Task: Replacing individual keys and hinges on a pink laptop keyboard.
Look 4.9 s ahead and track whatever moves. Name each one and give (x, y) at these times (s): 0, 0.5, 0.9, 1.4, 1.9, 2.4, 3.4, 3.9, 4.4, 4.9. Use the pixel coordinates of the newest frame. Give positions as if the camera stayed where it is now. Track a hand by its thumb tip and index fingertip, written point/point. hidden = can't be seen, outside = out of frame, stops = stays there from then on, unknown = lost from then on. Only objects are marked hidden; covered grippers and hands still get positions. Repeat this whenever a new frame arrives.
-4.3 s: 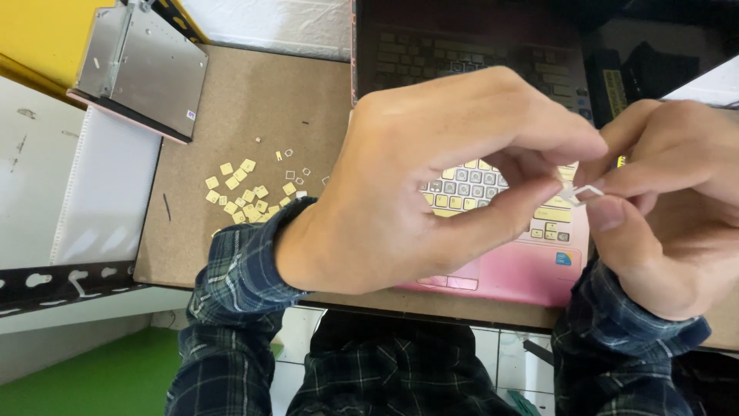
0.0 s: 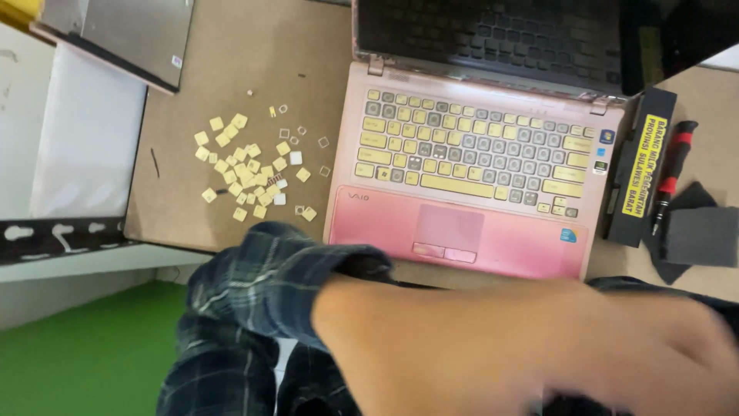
yellow keycap: (231, 131) (231, 131) (231, 131) (231, 131) (231, 131) (231, 131) (231, 131) (240, 127) (313, 126) (493, 129)
left hand: (485, 410)/(572, 367) (220, 163)/(218, 127) (197, 158)/(200, 133) (231, 130)/(227, 115) (231, 124)/(230, 118) (216, 107)/(223, 105) (210, 138)/(213, 134) (240, 131)/(237, 122) (311, 131)/(307, 117) (478, 132)/(490, 123)

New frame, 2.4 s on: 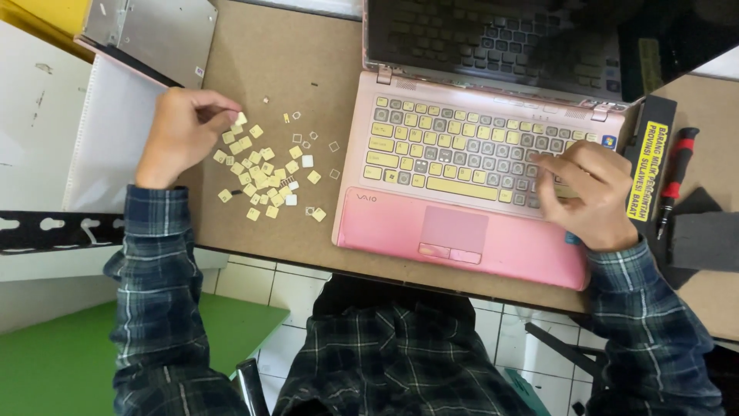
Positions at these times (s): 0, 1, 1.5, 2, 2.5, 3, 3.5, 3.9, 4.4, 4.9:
yellow keycap: (253, 135) (253, 135) (260, 132) (329, 128) (496, 133) (456, 69) (458, 78) (459, 85) (461, 92) (510, 142)
left hand: (237, 114)/(244, 113) (230, 144)/(233, 140) (258, 137)/(256, 129) (326, 136)/(322, 123) (482, 137)/(493, 129) (431, 70)/(447, 59) (384, 37)/(413, 25) (393, 42)/(418, 37) (456, 100)/(464, 88) (497, 145)/(503, 147)
right hand: (546, 162)/(538, 160) (556, 160)/(550, 156) (561, 157)/(552, 155) (563, 153)/(555, 151) (549, 158)/(539, 154) (557, 154)/(554, 139) (553, 151)/(547, 144) (555, 151)/(549, 141) (555, 151)/(549, 143) (588, 147)/(575, 139)

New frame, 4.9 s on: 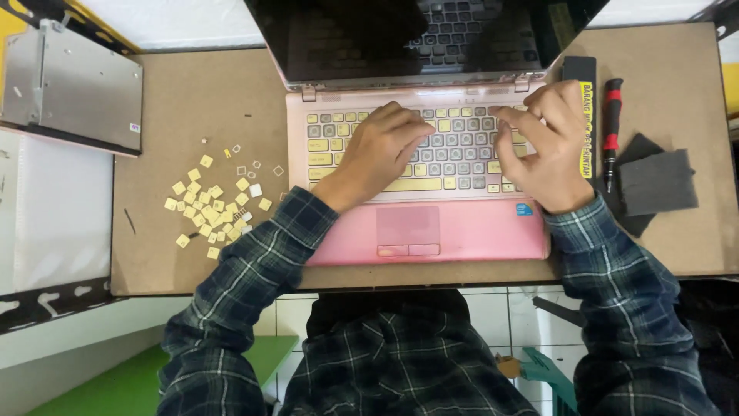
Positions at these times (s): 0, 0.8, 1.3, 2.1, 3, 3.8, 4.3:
left hand: (425, 134)/(433, 135) (424, 136)/(433, 131) (424, 139)/(432, 134) (420, 145)/(431, 135) (405, 137)/(406, 134) (392, 137)/(387, 143) (389, 150)/(392, 152)
right hand: (508, 118)/(494, 113) (524, 106)/(510, 103) (540, 99)/(519, 99) (542, 101)/(523, 97) (463, 145)/(459, 142) (455, 146)/(453, 142) (448, 151)/(445, 145)

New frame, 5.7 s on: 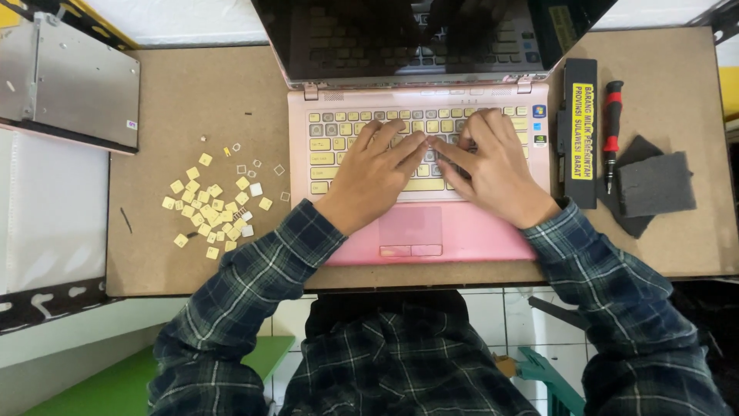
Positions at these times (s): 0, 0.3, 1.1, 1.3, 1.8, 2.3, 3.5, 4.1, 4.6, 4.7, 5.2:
left hand: (412, 156)/(424, 149) (412, 155)/(426, 149) (412, 155)/(426, 149) (414, 155)/(426, 149) (412, 157)/(425, 150) (412, 158)/(427, 149) (404, 156)/(422, 150) (409, 158)/(425, 149) (406, 153)/(426, 147) (406, 153)/(427, 147) (391, 146)/(417, 146)

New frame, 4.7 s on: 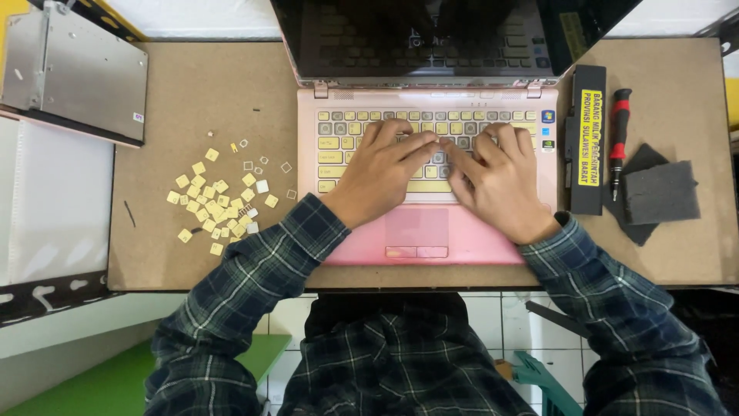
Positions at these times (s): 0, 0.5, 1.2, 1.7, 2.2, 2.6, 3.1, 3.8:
left hand: (415, 153)/(436, 148) (400, 147)/(426, 147) (420, 147)/(428, 144) (410, 143)/(429, 143) (405, 143)/(428, 143) (281, 108)/(318, 70) (197, 183)/(199, 167) (211, 183)/(216, 176)
right hand: (456, 159)/(445, 147) (455, 159)/(441, 147) (454, 159)/(442, 147) (454, 159)/(442, 146) (454, 160)/(443, 145) (488, 144)/(485, 120) (502, 133)/(494, 117) (501, 130)/(494, 118)

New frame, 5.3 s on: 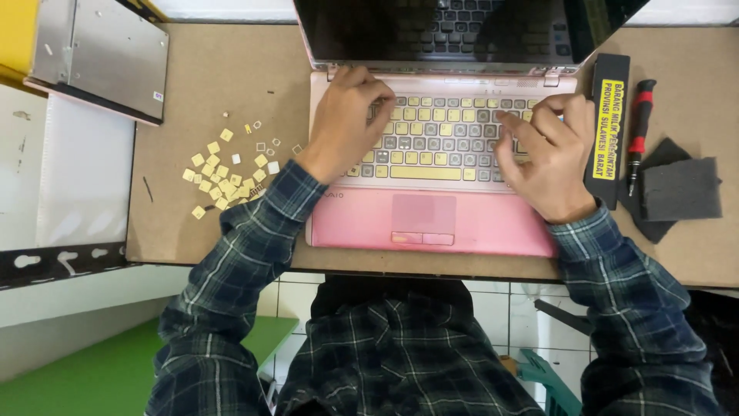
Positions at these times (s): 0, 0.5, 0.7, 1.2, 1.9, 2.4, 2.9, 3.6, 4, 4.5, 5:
left hand: (387, 102)/(388, 102) (386, 132)/(398, 122) (385, 132)/(400, 119) (385, 131)/(398, 120) (374, 122)/(398, 113) (373, 123)/(395, 117) (363, 120)/(393, 116) (372, 119)/(389, 115) (370, 120)/(390, 116) (359, 120)/(385, 120) (352, 120)/(386, 120)
right hand: (505, 124)/(502, 116) (508, 126)/(499, 121) (504, 128)/(495, 123) (495, 131)/(488, 128) (495, 133)/(488, 129) (494, 132)/(487, 129) (403, 135)/(398, 113) stops

